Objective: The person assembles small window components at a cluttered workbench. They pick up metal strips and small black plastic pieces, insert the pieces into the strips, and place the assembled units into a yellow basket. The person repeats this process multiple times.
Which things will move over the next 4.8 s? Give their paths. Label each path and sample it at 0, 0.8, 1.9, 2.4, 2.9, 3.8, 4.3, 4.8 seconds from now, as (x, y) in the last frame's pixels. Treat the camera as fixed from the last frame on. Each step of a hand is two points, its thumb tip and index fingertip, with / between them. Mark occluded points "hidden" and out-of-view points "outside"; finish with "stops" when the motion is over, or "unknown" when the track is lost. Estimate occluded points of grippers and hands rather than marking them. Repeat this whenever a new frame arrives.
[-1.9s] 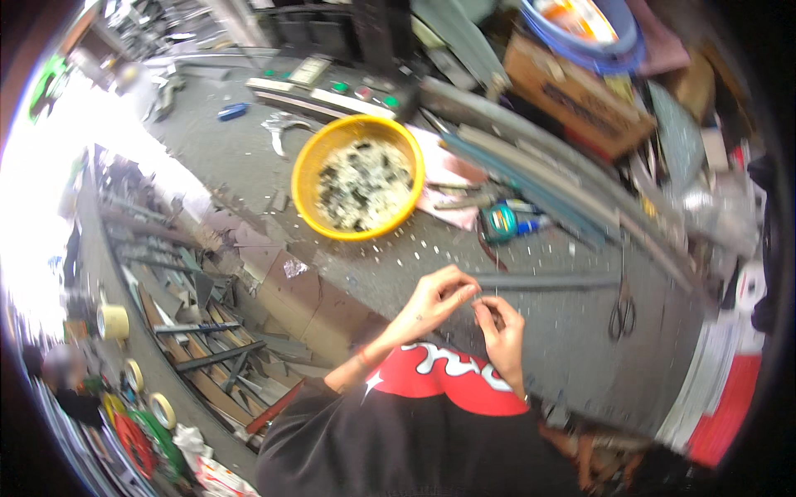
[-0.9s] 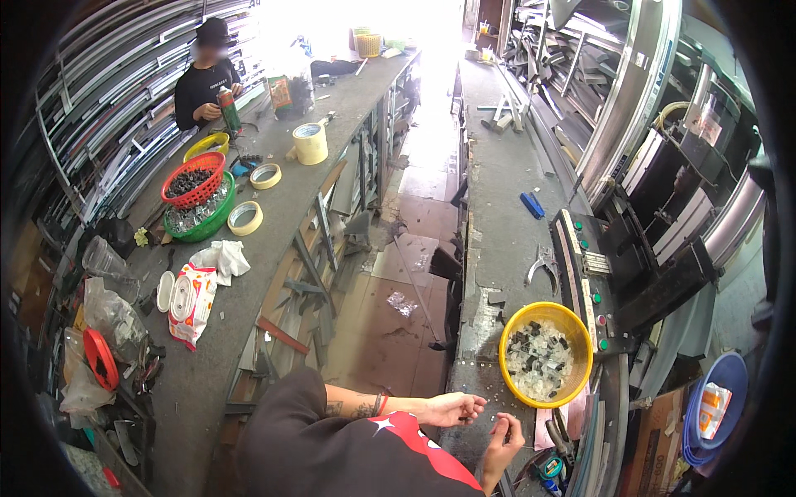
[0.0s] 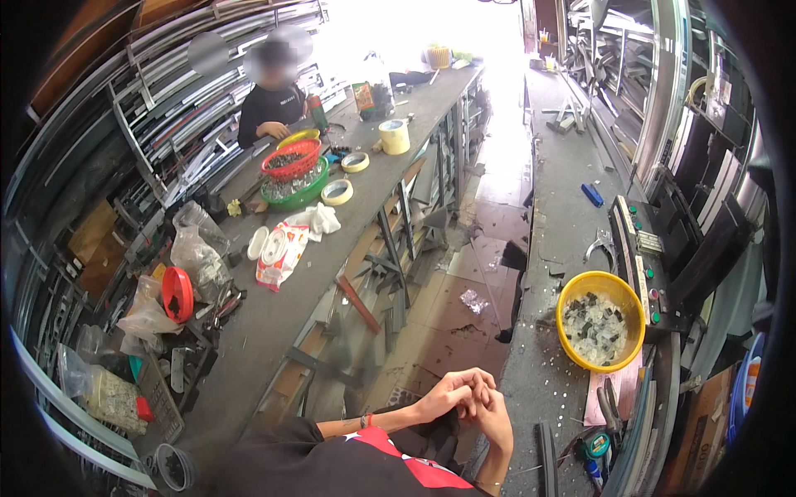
thin gray cord: hidden hidden hidden hidden (497, 437) (521, 467) stops
left hand: (468, 394)/(473, 397) (452, 398)/(455, 395) (463, 416)/(458, 412) (467, 406)/(465, 409) (505, 411)/(494, 419) (539, 448)/(553, 438) stops
right hand: (469, 392)/(465, 399) (466, 400)/(464, 406) (473, 410)/(473, 414) (473, 407)/(472, 408) (517, 449)/(505, 448) (498, 481)/(488, 475) (493, 472)/(485, 467) (490, 474)/(488, 466)

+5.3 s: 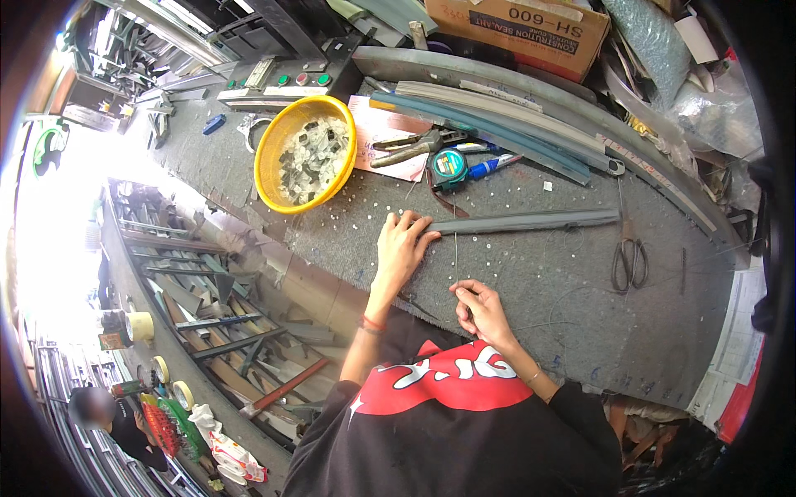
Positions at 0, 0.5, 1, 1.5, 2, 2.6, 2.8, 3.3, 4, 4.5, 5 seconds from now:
long gray window strip: (510, 224) (510, 224) (510, 224) (508, 224) (528, 244) (535, 229) (534, 229) (531, 228) (525, 219) (520, 228) (515, 244)
left hand: (436, 235)/(428, 220) (449, 286)/(455, 270) (450, 289)/(450, 280) (440, 235)/(438, 225) (451, 246)/(447, 238) (467, 241)/(452, 243) (469, 236)/(454, 238) (472, 226)/(461, 230) (450, 216)/(443, 218) (453, 217)/(446, 221) (461, 233)/(449, 230)
right hand: (458, 290)/(450, 292) (457, 292)/(447, 293) (463, 285)/(454, 283) (468, 207)/(476, 202) (454, 223)/(466, 227) (441, 185)/(449, 192) (444, 198)/(446, 211) (374, 82)/(355, 85) (410, 210)/(417, 208) (441, 136)/(436, 151) (456, 131)/(446, 129)

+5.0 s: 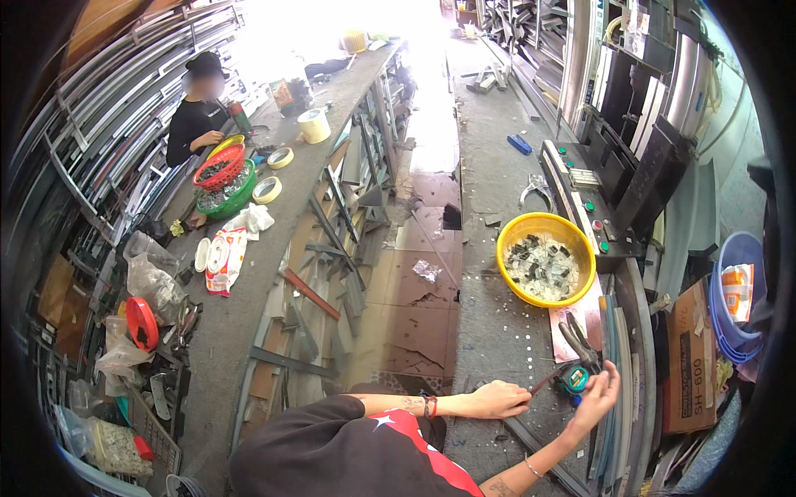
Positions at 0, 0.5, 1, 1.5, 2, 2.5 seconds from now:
left hand: (524, 409)/(522, 399) (502, 347)/(510, 335) (503, 330)/(509, 328) (500, 344)/(508, 343) (493, 335)/(498, 331) (503, 347)/(505, 338)
right hand: (603, 371)/(602, 363) (543, 347)/(534, 349) (540, 346)/(530, 350) (533, 345)/(529, 350) (504, 355)/(507, 358) (497, 362)/(500, 352)

